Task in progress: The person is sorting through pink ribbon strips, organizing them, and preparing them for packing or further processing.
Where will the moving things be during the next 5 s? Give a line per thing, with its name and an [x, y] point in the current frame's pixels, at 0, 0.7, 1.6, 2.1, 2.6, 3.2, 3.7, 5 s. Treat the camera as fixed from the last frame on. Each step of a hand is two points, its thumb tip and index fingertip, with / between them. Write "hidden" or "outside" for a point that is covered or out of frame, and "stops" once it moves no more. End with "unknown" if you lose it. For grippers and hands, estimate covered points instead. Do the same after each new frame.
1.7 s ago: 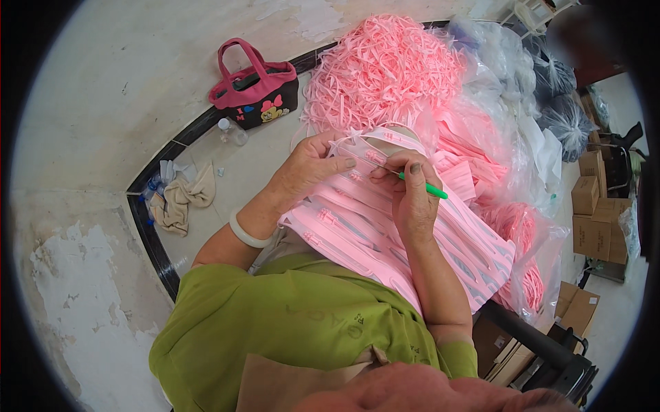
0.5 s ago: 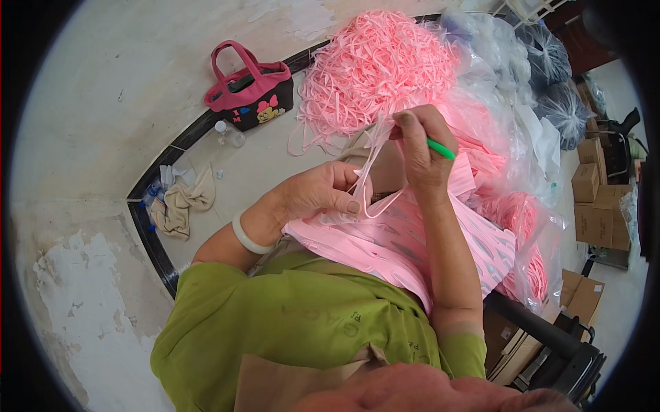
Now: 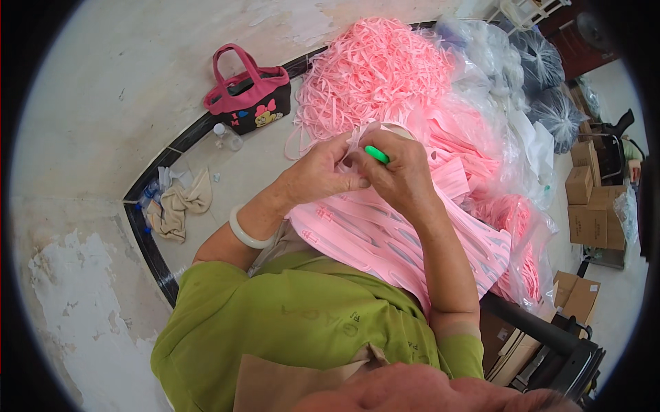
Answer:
green-handled pick tool: [373, 152] [500, 133] [400, 175] [398, 176] [376, 192] [403, 148] [367, 148] [465, 144]
mesh sheet of pink ribbon strips: [395, 229] [390, 209] [384, 209] [384, 211] [407, 213] [405, 225] [392, 219] [387, 208]
left hand: [364, 177]/[377, 133] [341, 125]/[358, 117] [331, 155]/[335, 143] [331, 157]/[336, 143] [324, 161]/[320, 154] [330, 205]/[346, 191] [341, 159]/[356, 145] [322, 141]/[333, 140]
right hand: [363, 153]/[364, 149] [491, 113]/[471, 116] [391, 154]/[366, 157] [388, 157]/[366, 160] [351, 172]/[351, 168] [379, 134]/[378, 134] [353, 147]/[357, 144] [460, 117]/[435, 121]

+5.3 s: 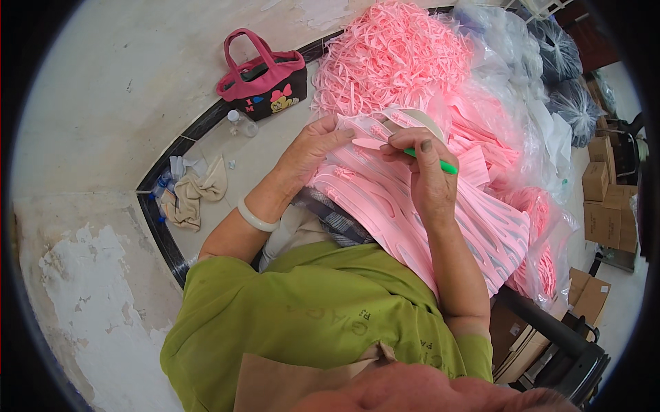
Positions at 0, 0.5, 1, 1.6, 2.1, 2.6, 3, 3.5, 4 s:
green-handled pick tool: [433, 162] [429, 161] [425, 166] [434, 126] [382, 143] [585, 264] [523, 124] [434, 172] [426, 177]
mesh sheet of pink ribbon strips: [412, 206] [414, 206] [414, 207] [429, 215] [435, 211] [437, 214] [428, 201] [426, 207] [423, 208]
left hand: [352, 131]/[361, 124] [354, 135]/[363, 125] [355, 140]/[361, 126] [355, 171]/[373, 161] [375, 152]/[385, 124] [356, 125]/[368, 105] [345, 136]/[354, 126] [352, 148]/[350, 124] [355, 153]/[348, 127]
right hand: [429, 137]/[397, 142] [419, 138]/[395, 146] [404, 142]/[390, 150] [418, 107]/[409, 123] [377, 140]/[381, 136] [581, 227]/[576, 228] [513, 103]/[495, 100] [435, 148]/[398, 161] [416, 154]/[389, 166]

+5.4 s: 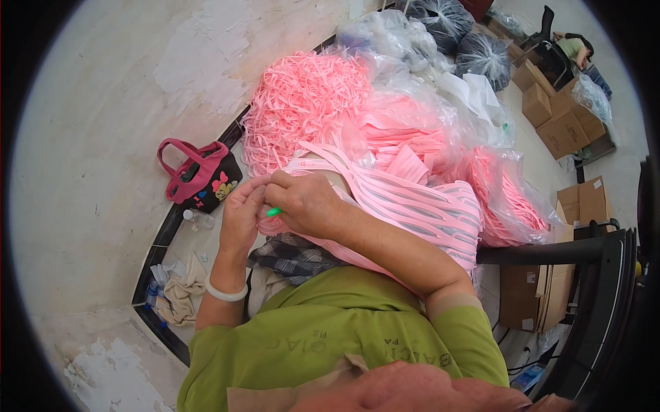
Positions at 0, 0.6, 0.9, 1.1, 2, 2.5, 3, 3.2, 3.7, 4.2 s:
green-handled pick tool: [273, 212] [445, 148] [373, 138] [376, 173] [320, 292] [357, 217] [318, 209] [319, 211] [312, 204] [354, 147]
mesh sheet of pink ribbon strips: [387, 204] [361, 219] [365, 221] [360, 221] [345, 228] [352, 231] [344, 228] stops
left hand: [262, 189]/[272, 177] [273, 177]/[280, 172] [266, 200]/[274, 202] [267, 204]/[275, 201] [239, 198]/[258, 189] [260, 194]/[271, 188] [266, 207]/[267, 191] [266, 206]/[267, 192] [269, 216]/[270, 206] [277, 221]/[277, 191]
right hand: [276, 205]/[274, 196] [416, 136]/[413, 139] [353, 135]/[352, 135] [347, 176]/[346, 177] [321, 289]/[312, 283] [320, 218]/[319, 222] [298, 212]/[292, 211] [299, 214]/[294, 212] [293, 202]/[290, 200] [313, 150]/[310, 159]

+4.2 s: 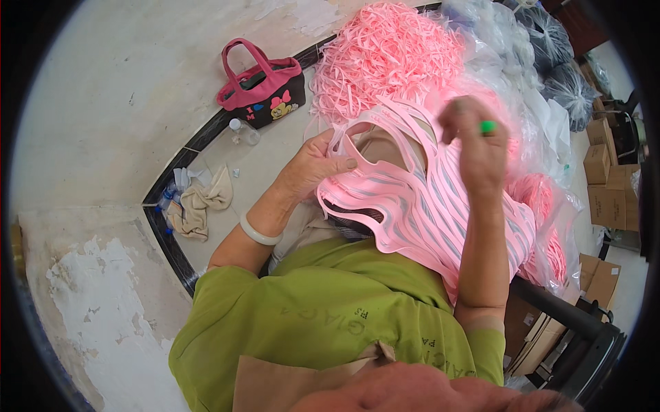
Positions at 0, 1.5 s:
green-handled pick tool: [485, 127] [421, 161]
left hand: [357, 164]/[364, 131] [334, 148]/[333, 121]
right hand: [443, 108]/[430, 115] [409, 139]/[386, 152]

